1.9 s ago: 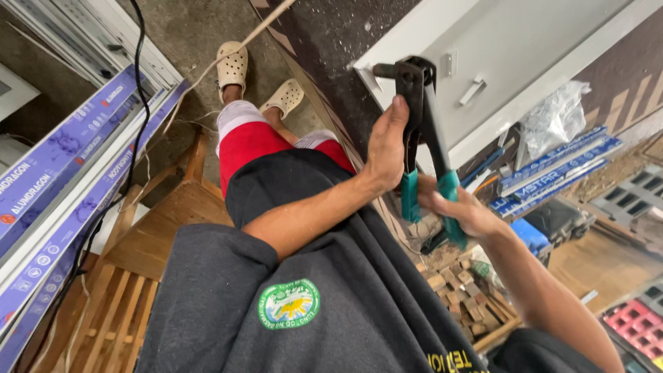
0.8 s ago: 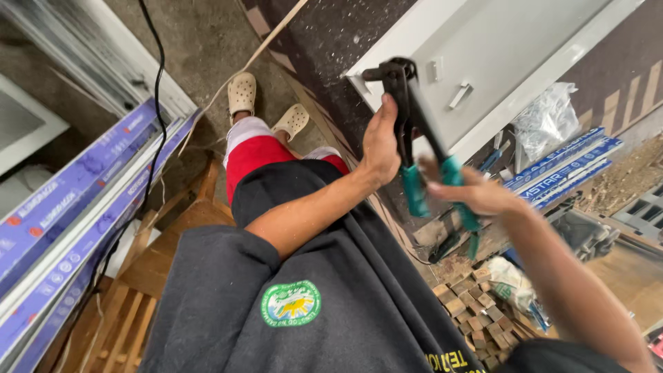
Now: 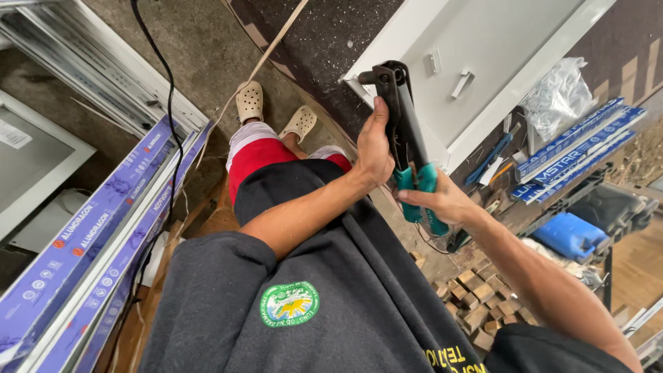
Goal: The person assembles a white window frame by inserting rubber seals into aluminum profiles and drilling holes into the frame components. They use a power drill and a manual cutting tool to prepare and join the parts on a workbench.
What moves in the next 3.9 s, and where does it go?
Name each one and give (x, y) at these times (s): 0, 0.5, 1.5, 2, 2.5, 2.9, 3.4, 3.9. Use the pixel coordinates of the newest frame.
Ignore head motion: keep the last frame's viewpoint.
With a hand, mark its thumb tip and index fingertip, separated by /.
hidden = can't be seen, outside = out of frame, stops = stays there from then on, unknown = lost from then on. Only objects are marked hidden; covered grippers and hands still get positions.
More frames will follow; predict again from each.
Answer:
hand riveter with teal grips: (409, 143) (453, 210) (516, 253) (500, 248) stops
short white aluminum profile: (582, 166) (582, 166) (582, 166) (595, 246) (641, 254) (651, 189) (541, 73) (475, 15)
left hand: (375, 104)/(405, 104) (431, 192)/(437, 185) (398, 92)/(404, 81) (412, 71)/(418, 61) (405, 57)/(413, 46) (410, 48)/(434, 4) (417, 33)/(440, 17) (397, 10)/outside
right hand: (402, 197)/(402, 192) (487, 277)/(481, 252) (511, 258)/(528, 263) (523, 224)/(546, 232) (562, 245)/(564, 232) (542, 237)/(569, 192) (605, 140)/(592, 110) (572, 33)/(565, 39)

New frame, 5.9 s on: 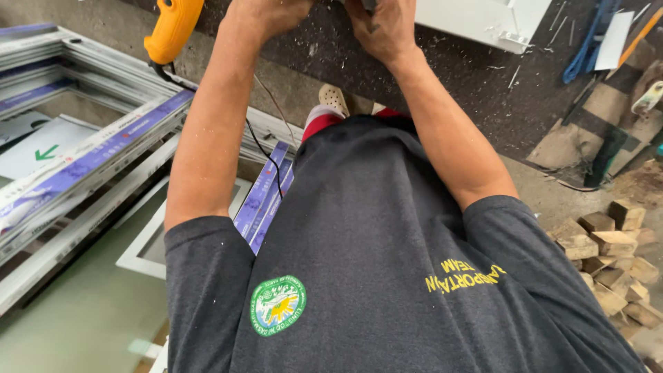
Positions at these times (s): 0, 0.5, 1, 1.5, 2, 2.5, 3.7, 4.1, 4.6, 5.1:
short white aluminum profile: hidden hidden outside outside outside outside outside (296, 58) (293, 111) (290, 116)

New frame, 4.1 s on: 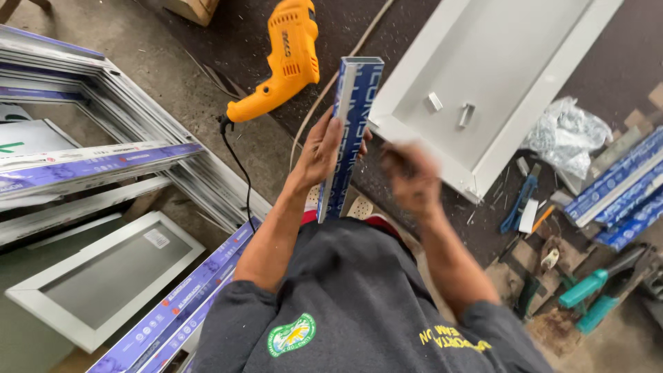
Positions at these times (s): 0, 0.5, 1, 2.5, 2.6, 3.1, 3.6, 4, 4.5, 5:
short white aluminum profile: (349, 135) (348, 160) (343, 163) (318, 140) (303, 136) (309, 100) (280, 98) (117, 114) (327, 125) (332, 158)
peeled blue and black protective film: hidden hidden hidden hidden (331, 82) (365, 97) (319, 150) (541, 211) (434, 138) (393, 111)
left hand: (337, 117)/(361, 107) (345, 154)/(362, 140) (344, 161)/(356, 147) (318, 132)/(325, 119) (293, 113)/(301, 107) (277, 68)/(310, 61) (233, 66)/(283, 70) (41, 112)/(91, 82) (333, 121)/(327, 97) (336, 156)/(347, 129)
right hand: (384, 162)/(379, 151) (375, 110)/(374, 107) (368, 115)/(376, 114) (344, 85)/(351, 81) (340, 104)/(336, 96) (375, 99)/(383, 81) (337, 152)/(326, 147) (590, 226)/(582, 217) (417, 124)/(428, 105) (356, 113)/(358, 102)

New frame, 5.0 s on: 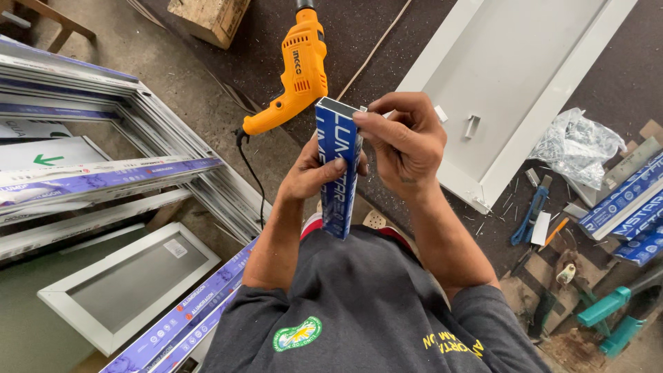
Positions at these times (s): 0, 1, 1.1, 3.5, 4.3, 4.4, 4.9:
short white aluminum profile: (338, 166) (315, 152) (316, 151) (216, 92) (279, 97) (273, 100) (289, 109)
peeled blue and black protective film: (394, 122) (398, 147) (402, 147) (579, 208) (470, 122) (457, 130) (430, 145)
left hand: (343, 164)/(354, 139) (346, 150)/(328, 127) (343, 150)/(324, 125) (102, 48)/(160, 28) (144, 42)/(208, 22) (144, 39)/(213, 27) (166, 39)/(230, 38)
right hand: (360, 124)/(361, 114) (363, 137)/(374, 128) (370, 133)/(374, 129) (645, 195)/(650, 189) (378, 156)/(381, 159) (391, 147)/(391, 149) (369, 179)/(369, 173)

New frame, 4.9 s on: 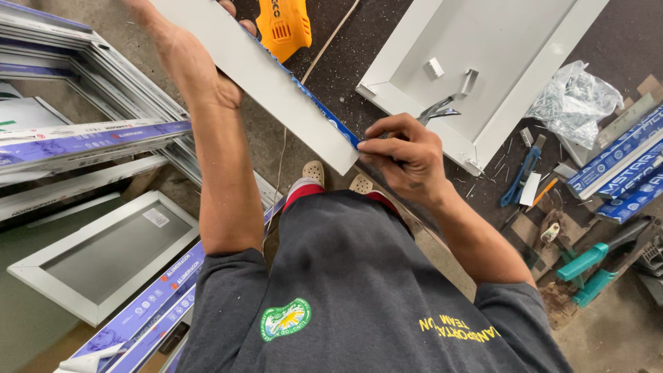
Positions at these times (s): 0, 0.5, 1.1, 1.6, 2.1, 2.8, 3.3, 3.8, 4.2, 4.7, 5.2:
short white aluminum profile: (259, 78) (255, 67) (305, 99) (300, 91) (385, 51) (370, 42) stops
short aluminum profile with blue film: (632, 199) (632, 199) (632, 199) (632, 199) (632, 199) (632, 199) outside outside outside (616, 194) (619, 205)
peeled blue and black protective film: (430, 114) (416, 126) (488, 74) (567, 175) (629, 254) (544, 185) (508, 188) (540, 151) (633, 130) (590, 136) (566, 168)
left hand: outside outside (276, 40)/(336, 56) (294, 25)/(319, 40) outside (521, 159)/(519, 175) (535, 154)/(539, 139) (572, 156)/(546, 165) outside (638, 133)/(630, 126) (599, 120)/(570, 158)
right hand: (362, 153)/(362, 147) (373, 127)/(373, 131) (582, 43)/(552, 43) unknown

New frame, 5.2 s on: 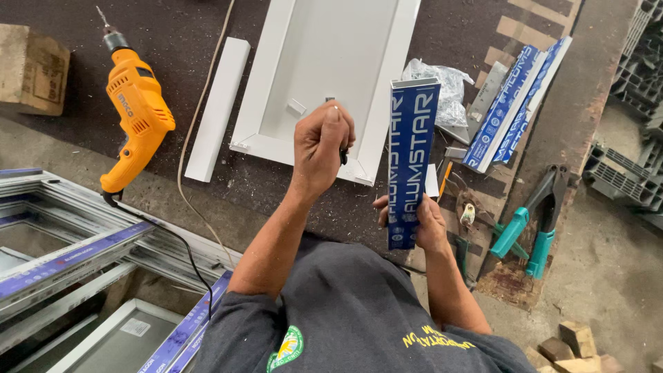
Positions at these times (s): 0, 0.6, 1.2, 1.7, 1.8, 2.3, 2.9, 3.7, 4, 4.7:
short aluminum profile with blue film: (410, 161) (391, 150) (391, 143) (397, 141) (400, 144) (365, 161) (367, 172) (378, 173) (379, 173) (378, 167)
peeled blue and black protective film: (343, 153) (331, 146) (348, 149) (336, 143) (330, 130) (332, 143) (346, 170) (363, 178) stops
left hand: (334, 108)/(345, 143) (366, 138)/(363, 127) (367, 139)/(363, 138) (358, 121)/(360, 139) (358, 118)/(351, 111) (362, 155)/(374, 130) (371, 194)/(379, 141) (391, 202)/(395, 148) (393, 203)/(398, 148) (394, 193)/(392, 144)
right hand: (425, 202)/(396, 193) (396, 204)/(398, 168) (385, 199)/(414, 165) (386, 196)/(415, 162) (388, 196)/(419, 163) (368, 214)/(372, 173) (387, 176)/(423, 168) (402, 180)/(445, 178) (403, 178)/(446, 178) (409, 174)/(444, 167)

